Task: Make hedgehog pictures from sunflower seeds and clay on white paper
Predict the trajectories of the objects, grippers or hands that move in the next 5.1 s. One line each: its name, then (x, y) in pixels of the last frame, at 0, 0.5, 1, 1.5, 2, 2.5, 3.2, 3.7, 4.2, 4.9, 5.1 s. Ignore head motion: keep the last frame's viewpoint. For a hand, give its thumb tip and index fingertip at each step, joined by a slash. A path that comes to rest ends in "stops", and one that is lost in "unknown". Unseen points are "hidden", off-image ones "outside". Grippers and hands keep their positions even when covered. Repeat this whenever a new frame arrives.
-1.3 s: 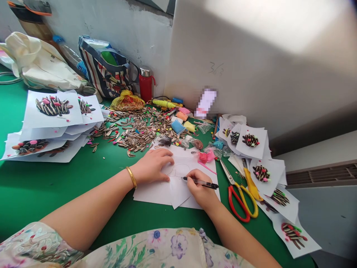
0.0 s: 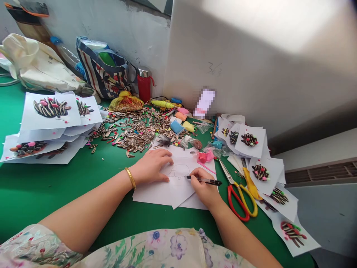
black pen: (204, 180) (205, 180) (205, 179) (205, 179) (197, 179) (191, 178) (192, 179) (188, 182) (189, 180) (191, 175) (190, 176)
right hand: (193, 177)/(190, 179) (194, 177)/(192, 180) (194, 176)/(192, 178) (195, 177)/(193, 180) (185, 175)/(181, 172) (181, 176)/(177, 174) (181, 175)/(177, 173) (178, 179)/(173, 178) (179, 178)/(175, 177) (182, 173)/(177, 170) (182, 173)/(177, 171)

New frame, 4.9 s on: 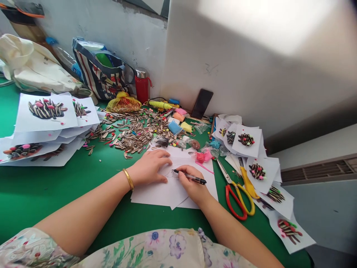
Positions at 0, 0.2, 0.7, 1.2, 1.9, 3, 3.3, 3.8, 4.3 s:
black pen: (190, 176) (189, 176) (189, 175) (190, 175) (197, 174) (191, 173) (190, 173) (191, 172) (192, 172)
left hand: (166, 181)/(172, 166) (166, 181)/(171, 166) (166, 181)/(172, 166) (166, 181)/(171, 166) (172, 177)/(173, 166) (189, 228)/(192, 200) stops
right hand: (180, 173)/(176, 171) (180, 173)/(175, 171) (180, 172)/(176, 170) (182, 172)/(177, 170) (187, 168)/(184, 166) (181, 170)/(177, 170) (180, 171)/(177, 171) (180, 168)/(177, 168) (182, 169)/(179, 169)

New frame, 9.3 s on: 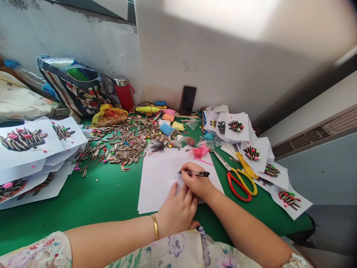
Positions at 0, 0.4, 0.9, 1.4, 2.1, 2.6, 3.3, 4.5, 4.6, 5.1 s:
black pen: (194, 173) (194, 174) (195, 174) (196, 174) (197, 171) (198, 171) (199, 174) (200, 177) stops
right hand: (184, 172)/(181, 173) (184, 174)/(181, 176) (185, 174)/(182, 176) (186, 174)/(183, 177) (186, 170)/(183, 171) (187, 169)/(184, 170) (188, 172)/(184, 172) (190, 176)/(185, 176) stops

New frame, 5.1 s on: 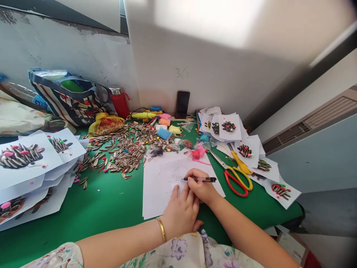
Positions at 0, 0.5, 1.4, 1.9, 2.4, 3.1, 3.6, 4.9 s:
right hand: (191, 178)/(187, 179) (190, 173)/(185, 172) (190, 174)/(186, 174) (191, 176)/(186, 176) (192, 176)/(187, 177) (193, 176)/(189, 177) (188, 171)/(183, 169) (191, 173)/(187, 173)

